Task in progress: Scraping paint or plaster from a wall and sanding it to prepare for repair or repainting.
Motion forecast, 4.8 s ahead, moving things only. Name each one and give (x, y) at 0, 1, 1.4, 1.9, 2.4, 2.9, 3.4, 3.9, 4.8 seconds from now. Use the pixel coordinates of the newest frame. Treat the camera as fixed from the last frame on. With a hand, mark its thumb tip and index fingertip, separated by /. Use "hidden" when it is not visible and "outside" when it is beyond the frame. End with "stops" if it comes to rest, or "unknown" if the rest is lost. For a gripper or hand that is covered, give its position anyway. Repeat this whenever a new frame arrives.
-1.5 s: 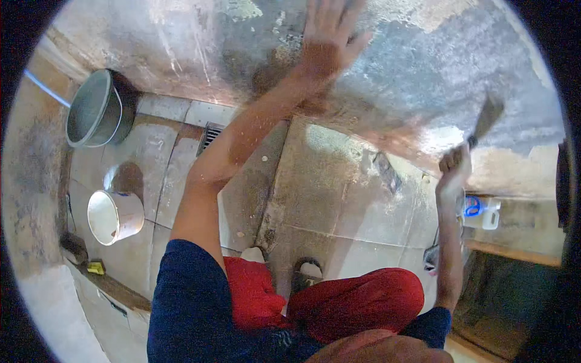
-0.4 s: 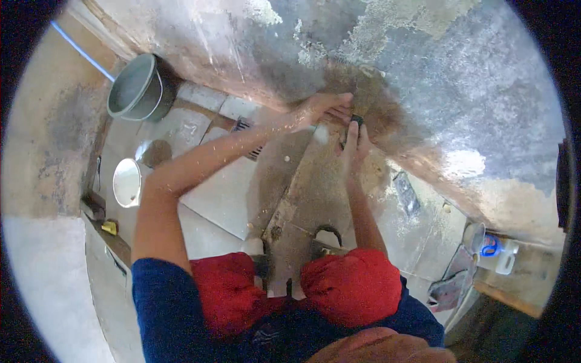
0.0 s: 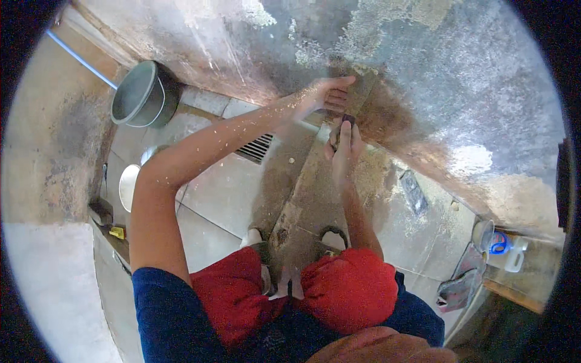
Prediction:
metal paint scraper with dark handle: (350, 111) (345, 104) (340, 102) (342, 110) (336, 112) (339, 103) (344, 112) (349, 107) (352, 94)
left hand: (349, 74)/(352, 87) (347, 53)/(358, 70) (335, 51)/(349, 65) (347, 62)/(360, 78) (356, 67)/(356, 83) (359, 63)/(358, 77) (360, 70)/(363, 85) (371, 59)/(369, 76) (369, 53)/(367, 69)
right hand: (350, 119)/(338, 122) (337, 119)/(336, 123) (342, 113)/(336, 117) (344, 121)/(337, 121) (334, 119)/(325, 121) (337, 112)/(328, 116) (344, 120)/(335, 123) (349, 119)/(339, 127) (346, 107)/(337, 114)

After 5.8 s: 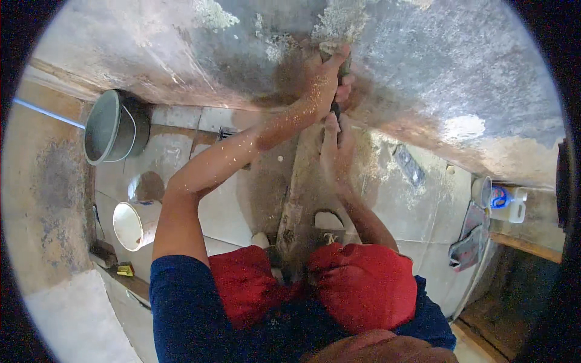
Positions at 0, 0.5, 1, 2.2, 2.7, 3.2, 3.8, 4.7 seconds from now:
metal paint scraper with dark handle: (334, 98) (337, 93) (345, 100) (334, 101) (335, 92) (343, 79) (338, 97) (388, 109)
left hand: (349, 44)/(350, 63) (355, 40)/(354, 59) (337, 30)/(363, 57) (351, 48)/(349, 74) (355, 35)/(356, 60) (366, 22)/(364, 45) (355, 43)/(352, 67) (298, 159)/(295, 153)
right hand: (330, 113)/(324, 117) (334, 108)/(326, 115) (354, 116)/(339, 127) (332, 108)/(324, 118) (332, 107)/(324, 119) (339, 97)/(331, 113) (330, 116)/(321, 133) (404, 119)/(406, 95)

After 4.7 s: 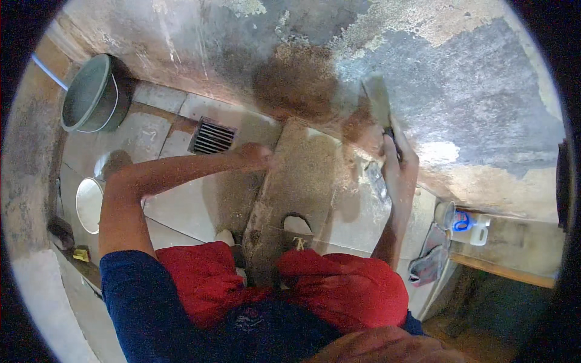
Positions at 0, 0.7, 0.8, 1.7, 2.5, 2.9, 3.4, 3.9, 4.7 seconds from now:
metal paint scraper with dark handle: (385, 120) (350, 84) (364, 91) (312, 190) (319, 196) stops
small folded piece of sandpaper: (426, 185) (426, 185) (426, 185) (426, 185) (422, 181) (420, 176) (424, 178) (354, 78) (409, 14)
left hand: (271, 162)/(269, 156) (237, 149)/(233, 145) (238, 148)/(234, 145) (215, 142)/(215, 137) (182, 159)/(179, 158) (191, 156)/(185, 156) (201, 149)/(198, 145) (222, 140)/(217, 138) (197, 154)/(194, 150)
right hand: (389, 133)/(393, 113) (379, 109)/(383, 88) (388, 117)/(393, 96) (330, 191)/(333, 188) (399, 183)/(406, 179) (412, 186)/(411, 185) (416, 182)/(415, 177) (385, 94)/(371, 81) (391, 48)/(388, 26)

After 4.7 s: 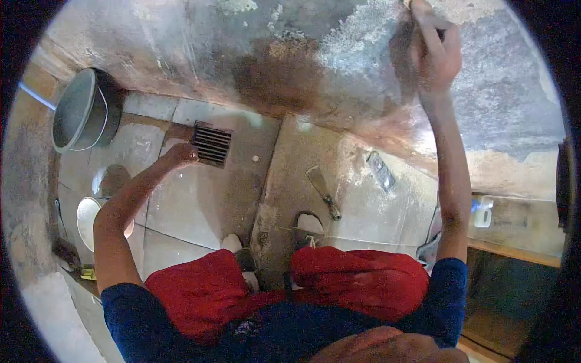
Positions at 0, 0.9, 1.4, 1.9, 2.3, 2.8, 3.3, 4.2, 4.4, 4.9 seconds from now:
small folded piece of sandpaper: (409, 5) (406, 12) (337, 41) outside (380, 1) (351, 25) hidden hidden (351, 44) (417, 18)
left hand: (195, 158)/(192, 154) (203, 161)/(200, 154) (199, 163)/(196, 158) (201, 160)/(199, 153) (202, 161)/(196, 154) (204, 161)/(203, 154) (202, 162)/(198, 158) (213, 157)/(209, 149) (202, 164)/(197, 158) (214, 157)/(213, 151)
right hand: (394, 41)/(391, 18) (396, 30)/(387, 6) (354, 40)/(348, 25) (385, 27)/(374, 4) (361, 40)/(348, 24) (369, 32)/(358, 13) (373, 34)/(359, 12) (389, 33)/(383, 18) (374, 47)/(363, 30) (398, 40)/(397, 19)

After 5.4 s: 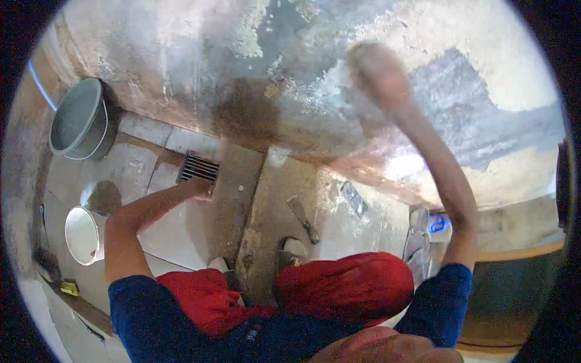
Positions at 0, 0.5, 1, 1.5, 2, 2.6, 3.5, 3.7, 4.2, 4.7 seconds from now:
metal paint scraper with dark handle: (303, 220) (303, 220) (303, 220) (303, 220) (303, 220) (303, 220) (307, 218) (314, 200) (388, 150) (395, 120)
small folded piece of sandpaper: (357, 52) (366, 33) outside (361, 43) (330, 101) (298, 136) (256, 144) (269, 135) (375, 55) (368, 48)
left hand: (211, 191)/(209, 183) (217, 201)/(211, 198) (212, 205)/(205, 196) (207, 203)/(205, 196) (251, 141)/(256, 138) (290, 126)/(293, 121) (252, 131)/(259, 140) (270, 118)/(274, 125) (375, 65)/(365, 44) (354, 48)/(354, 38)
right hand: (374, 59)/(365, 44) (364, 57)/(357, 42) (421, 18)/outside (373, 56)/(366, 38) (320, 104)/(312, 92) (312, 133)/(303, 120) (306, 223)/(316, 216) (307, 208)/(310, 202) (363, 165)/(375, 140) (369, 127)/(370, 107)

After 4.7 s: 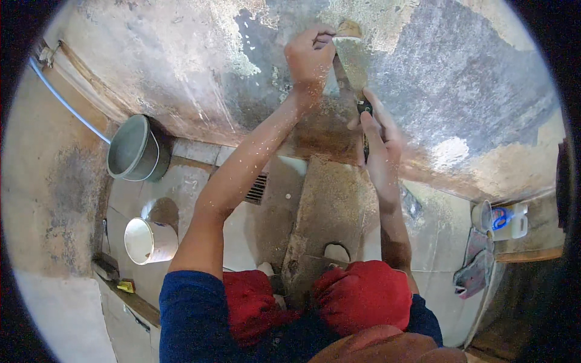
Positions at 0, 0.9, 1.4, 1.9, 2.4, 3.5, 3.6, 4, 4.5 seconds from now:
metal paint scraper with dark handle: (360, 93) (349, 94) (353, 96) (348, 96) (342, 31) (342, 83) (340, 75) (334, 79) (334, 86)
small folded piece of sandpaper: (347, 31) (346, 39) (344, 43) (332, 45) hidden (342, 35) (335, 27) (334, 32) (332, 36)
left hand: (332, 36)/(329, 27) (346, 35)/(343, 26) (349, 37)/(345, 37) (339, 40)/(329, 31) (331, 3)/outside (341, 31)/(341, 48) (341, 20)/(340, 39) (341, 30)/(337, 46) (335, 33)/(337, 49)
right hand: (366, 112)/(366, 90) (349, 109)/(358, 92) (352, 108)/(358, 92) (345, 114)/(349, 94) (361, 45)/(345, 50) (341, 104)/(344, 98) (342, 96)/(341, 91) (330, 102)/(330, 98) (334, 104)/(330, 101)

